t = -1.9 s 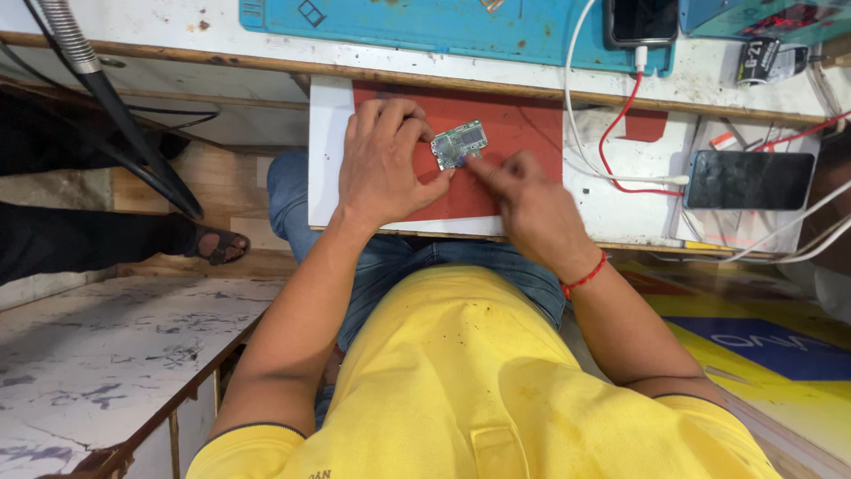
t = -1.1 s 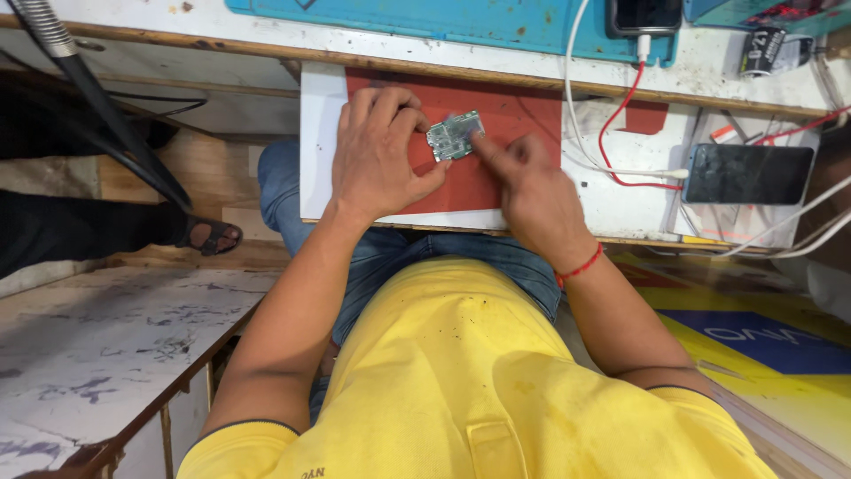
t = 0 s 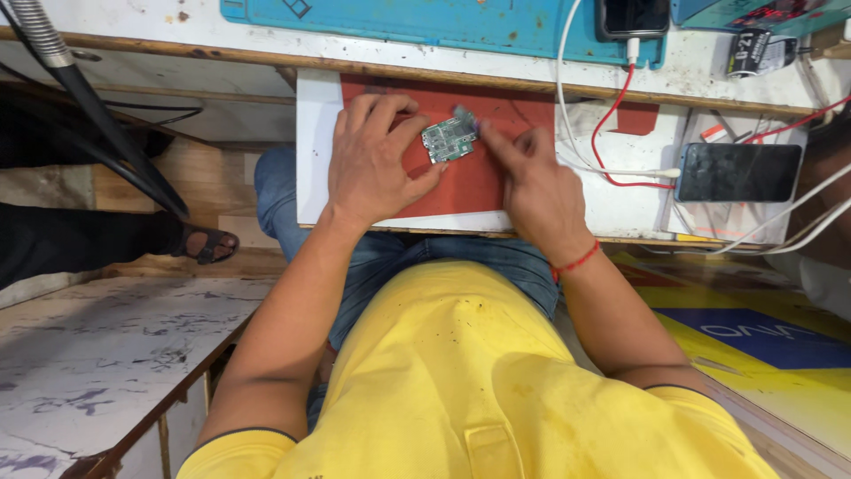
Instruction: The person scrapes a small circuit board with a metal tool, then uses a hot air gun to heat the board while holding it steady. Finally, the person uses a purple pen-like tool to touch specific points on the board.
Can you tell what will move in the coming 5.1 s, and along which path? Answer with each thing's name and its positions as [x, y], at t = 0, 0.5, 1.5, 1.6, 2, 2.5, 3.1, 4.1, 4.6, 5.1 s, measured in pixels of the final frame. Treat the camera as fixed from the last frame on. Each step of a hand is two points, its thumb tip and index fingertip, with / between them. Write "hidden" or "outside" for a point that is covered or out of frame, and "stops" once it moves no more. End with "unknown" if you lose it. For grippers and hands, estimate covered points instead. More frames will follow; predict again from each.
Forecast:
small toothbrush-like scrubbing tool: [469, 118] [475, 112] [473, 115] [448, 143] [460, 134] [450, 143] [459, 132] [469, 123] [444, 137] [478, 123]
left hand: [439, 170]/[425, 124] [444, 169]/[428, 135] [444, 163]/[429, 127] [445, 164]/[431, 125] [441, 164]/[427, 128] [440, 164]/[426, 126] [440, 163]/[426, 128] [435, 168]/[421, 137] stops
right hand: [511, 171]/[484, 131] [512, 167]/[487, 125] [515, 169]/[488, 127] [498, 190]/[465, 149] [508, 186]/[477, 140] [498, 184]/[465, 145] [506, 176]/[479, 136] [508, 178]/[483, 138] [481, 175]/[460, 138] [513, 175]/[492, 132]

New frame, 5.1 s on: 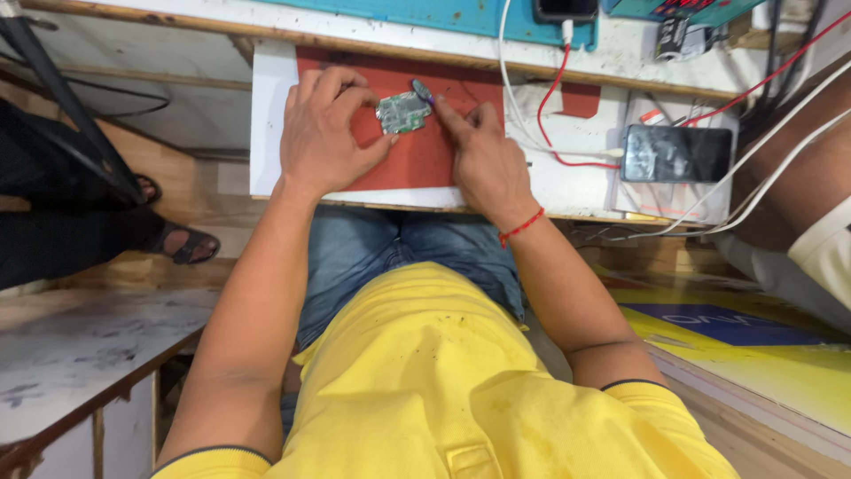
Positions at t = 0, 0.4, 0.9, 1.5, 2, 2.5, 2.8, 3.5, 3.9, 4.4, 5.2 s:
small toothbrush-like scrubbing tool: [424, 93] [391, 120] [394, 119] [425, 86] [413, 91] [418, 111] [419, 103] [405, 108] [397, 115] [401, 113] [408, 104]
left hand: [391, 139]/[374, 108] [390, 135]/[372, 102] [390, 133]/[373, 99] [388, 134]/[369, 101] [392, 135]/[373, 100] [389, 127]/[370, 90] [388, 129]/[369, 95] [390, 130]/[374, 91] [390, 131]/[374, 92] [389, 132]/[373, 95] [385, 137]/[364, 103]
right hand: [462, 143]/[438, 103] [421, 151]/[398, 118] [431, 154]/[403, 119] [470, 135]/[441, 98] [461, 146]/[430, 106] [457, 145]/[426, 105] [459, 151]/[426, 106] [452, 151]/[416, 112] [447, 151]/[411, 118] [445, 144]/[414, 113] [448, 143]/[417, 108]

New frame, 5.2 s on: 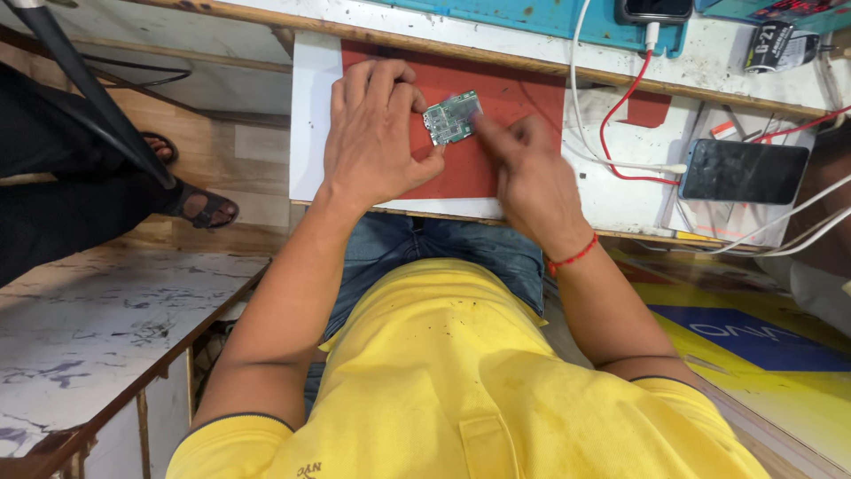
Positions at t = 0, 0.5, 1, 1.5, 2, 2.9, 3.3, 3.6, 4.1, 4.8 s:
small toothbrush-like scrubbing tool: [467, 113] [463, 109] [469, 94] [474, 88] [472, 89] [463, 122] [443, 131] [457, 113] [454, 108] [453, 93]
right hand: [506, 161]/[476, 120] [502, 159]/[476, 118] [505, 149]/[480, 107] [505, 144]/[484, 103] [513, 150]/[488, 105] [502, 157]/[475, 112] [490, 166]/[450, 122] [500, 157]/[471, 116] [498, 156]/[467, 118] [495, 142]/[470, 105]

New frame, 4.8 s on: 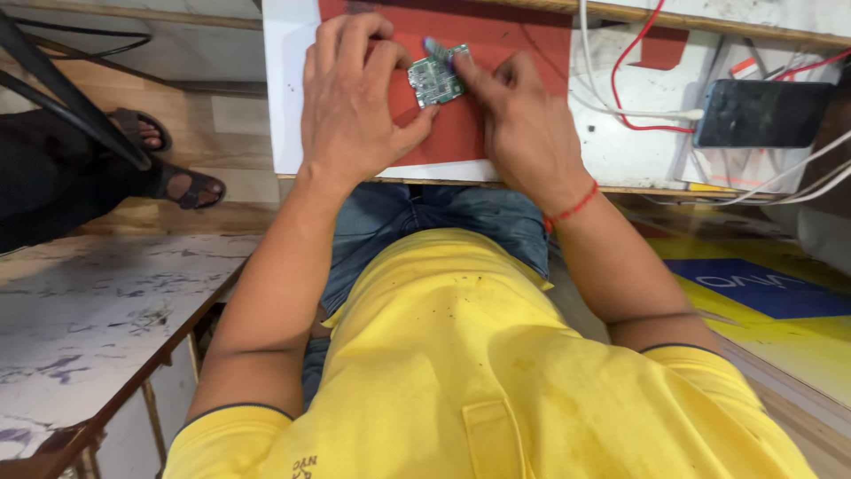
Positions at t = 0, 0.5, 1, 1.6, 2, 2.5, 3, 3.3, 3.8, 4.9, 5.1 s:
small toothbrush-like scrubbing tool: [443, 53] [460, 45] [448, 68] [451, 82] [442, 91] [457, 80] [460, 83] [477, 66] [469, 49] [455, 71] [443, 63]
right hand: [491, 109]/[461, 67] [510, 106]/[474, 58] [495, 125]/[461, 79] [501, 130]/[465, 83] [493, 136]/[457, 92] [503, 126]/[471, 77] [509, 131]/[476, 77] [520, 125]/[493, 76] [511, 117]/[482, 65] [506, 125]/[470, 81] [501, 119]/[464, 70]

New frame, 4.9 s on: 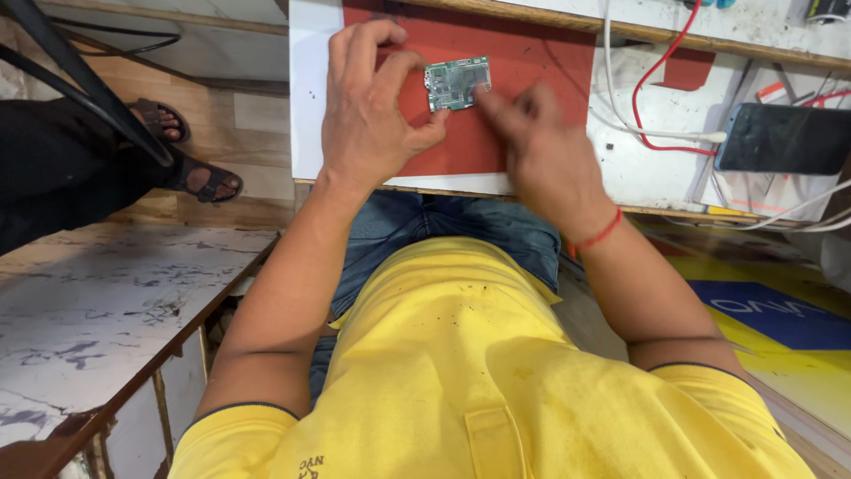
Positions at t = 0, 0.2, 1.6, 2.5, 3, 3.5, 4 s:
small toothbrush-like scrubbing tool: [467, 82] [455, 75] [447, 107] [470, 55] [442, 107] [446, 106] [448, 103]
left hand: [437, 113]/[418, 66] [437, 113]/[418, 63] [439, 123]/[413, 87] [440, 123]/[411, 85] [440, 124]/[413, 75] [442, 125]/[424, 81] [442, 128]/[427, 77]
right hand: [515, 136]/[481, 93] [510, 130]/[475, 82] [499, 148]/[458, 102] [508, 122]/[483, 73] [503, 156]/[456, 111] stops

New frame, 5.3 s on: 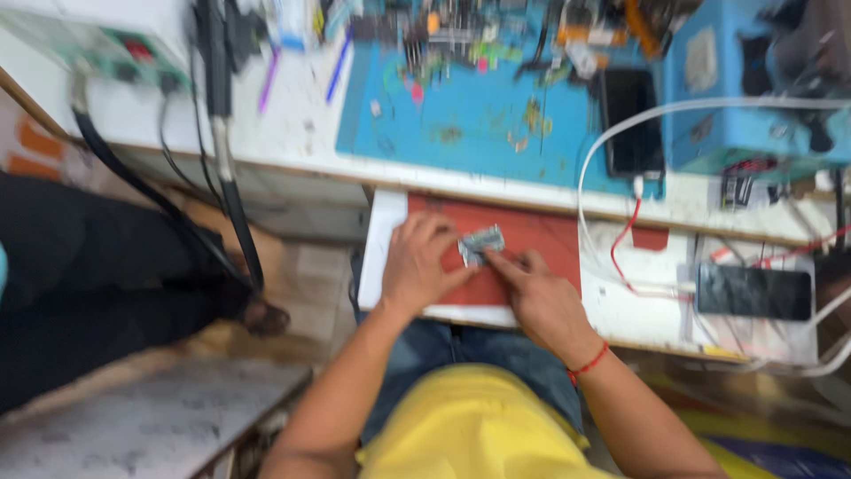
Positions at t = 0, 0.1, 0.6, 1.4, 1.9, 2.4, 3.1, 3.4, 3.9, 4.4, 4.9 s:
small toothbrush-like scrubbing tool: [477, 247] [492, 234] [503, 234] [485, 246] [477, 250] [476, 260] [485, 255] [493, 241] [497, 246] [503, 234] [490, 229]
left hand: [475, 267]/[460, 234] [472, 273]/[456, 244] [479, 275]/[467, 247] [477, 269]/[464, 240] [476, 266]/[463, 236] [470, 270]/[460, 231] [468, 260]/[457, 239] [463, 264]/[458, 240] [464, 266]/[456, 236] [473, 274]/[454, 249] [473, 272]/[452, 250]
right hand: [520, 281]/[493, 241] [523, 283]/[494, 243] [532, 292]/[508, 256] [526, 277]/[498, 245] [520, 273]/[493, 243] [515, 287]/[483, 256] [530, 289]/[501, 250] [519, 281]/[499, 248] [527, 279]/[508, 247] [529, 278]/[509, 241] [521, 279]/[495, 244]

